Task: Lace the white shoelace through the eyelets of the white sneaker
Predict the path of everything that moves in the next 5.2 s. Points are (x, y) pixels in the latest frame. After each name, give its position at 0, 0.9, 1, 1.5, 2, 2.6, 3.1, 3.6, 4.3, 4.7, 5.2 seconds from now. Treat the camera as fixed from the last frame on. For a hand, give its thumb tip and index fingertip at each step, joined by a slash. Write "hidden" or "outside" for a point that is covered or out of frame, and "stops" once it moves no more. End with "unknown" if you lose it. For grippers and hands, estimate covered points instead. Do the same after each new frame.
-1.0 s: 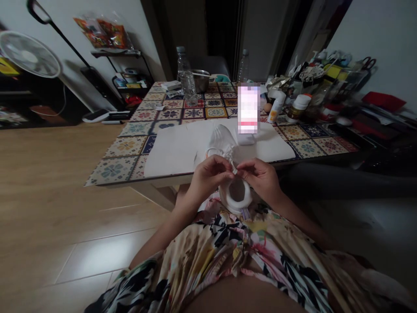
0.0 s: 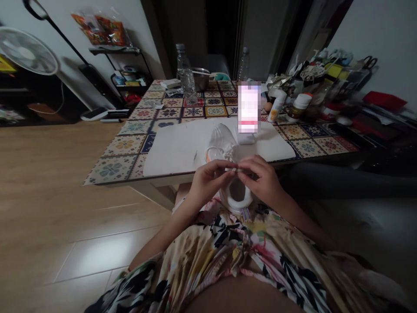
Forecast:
white shoelace: (233, 169) (234, 172) (233, 173) (232, 171) (233, 177) (234, 182) (231, 175) (234, 173) (239, 190) (239, 183) (239, 190)
left hand: (234, 173)/(235, 169) (230, 167)/(228, 171) (227, 163)/(226, 167) (225, 158)/(223, 163) (231, 181)/(230, 176) (233, 184)/(230, 185) (193, 184)/(190, 190) (201, 210)/(195, 220) (242, 194)/(237, 193) (245, 200)/(243, 200) (240, 191)/(236, 190)
right hand: (239, 173)/(235, 171) (239, 180)/(239, 184) (239, 186)/(241, 187) (235, 192)/(240, 191) (249, 216)/(251, 225) (241, 179)/(235, 181) (304, 169)/(296, 179) (325, 152)/(309, 164) (241, 197)/(238, 197) (246, 189)/(247, 189) (242, 194)/(241, 197)

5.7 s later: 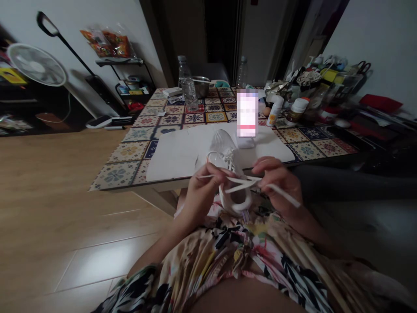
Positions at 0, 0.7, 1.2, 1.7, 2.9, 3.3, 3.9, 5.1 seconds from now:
white shoelace: (240, 183) (232, 179) (232, 176) (233, 173) (232, 170) (233, 171) (232, 169) (232, 173)
left hand: (226, 174)/(220, 181) (213, 176)/(214, 181) (211, 186)/(207, 190) (233, 181)/(230, 184) (236, 177)/(230, 172) (233, 176)/(230, 174) (235, 175)/(231, 174) (221, 166)/(221, 161)
right hand: (263, 189)/(261, 189) (253, 173)/(254, 183) (251, 186)/(253, 190) (235, 173)/(230, 174) (236, 177)/(234, 176) (235, 176)/(233, 168) (236, 177)/(233, 177) (235, 190)/(240, 185)

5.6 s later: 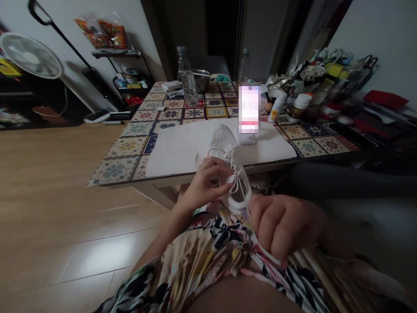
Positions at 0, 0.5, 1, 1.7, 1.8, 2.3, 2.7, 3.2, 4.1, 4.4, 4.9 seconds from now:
white shoelace: (235, 179) (237, 182) (235, 178) (236, 174) (235, 175) (241, 196) (240, 196) (237, 189) (233, 171) (234, 175) (233, 174)
left hand: (233, 183)/(231, 177) (236, 185)/(231, 186) (193, 195)/(194, 199) (191, 226)/(192, 232) (220, 215)/(223, 216) (241, 200)/(242, 200) (240, 198)/(243, 201) (239, 199)/(238, 202) (167, 149)/(165, 159) (181, 157)/(174, 167) (216, 181)/(218, 185)
right hand: (278, 263)/(281, 269) (242, 178)/(234, 180) (268, 189)/(266, 192) (306, 170)/(296, 175) (275, 181)/(268, 184) (245, 204)/(243, 205) (244, 204)/(240, 204) (246, 200)/(239, 201) (295, 144)/(290, 153) (288, 168)/(285, 171) (251, 172)/(250, 179)

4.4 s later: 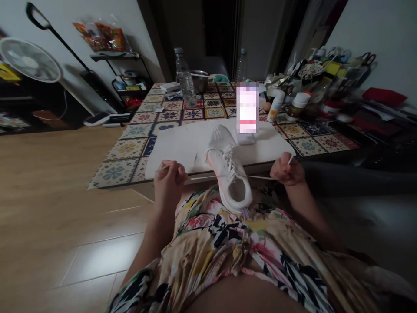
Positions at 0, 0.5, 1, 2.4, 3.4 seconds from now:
white shoelace: (233, 175) (232, 174) (233, 169) (233, 168) (230, 163)
left hand: (180, 158)/(173, 168) (215, 182)/(218, 185) (221, 181)/(222, 186) (235, 173)/(235, 170) (207, 154)/(205, 161)
right hand: (287, 166)/(284, 170) (250, 171)/(250, 179) (255, 177)/(253, 176) (239, 172)/(235, 171) (240, 198)/(242, 198)

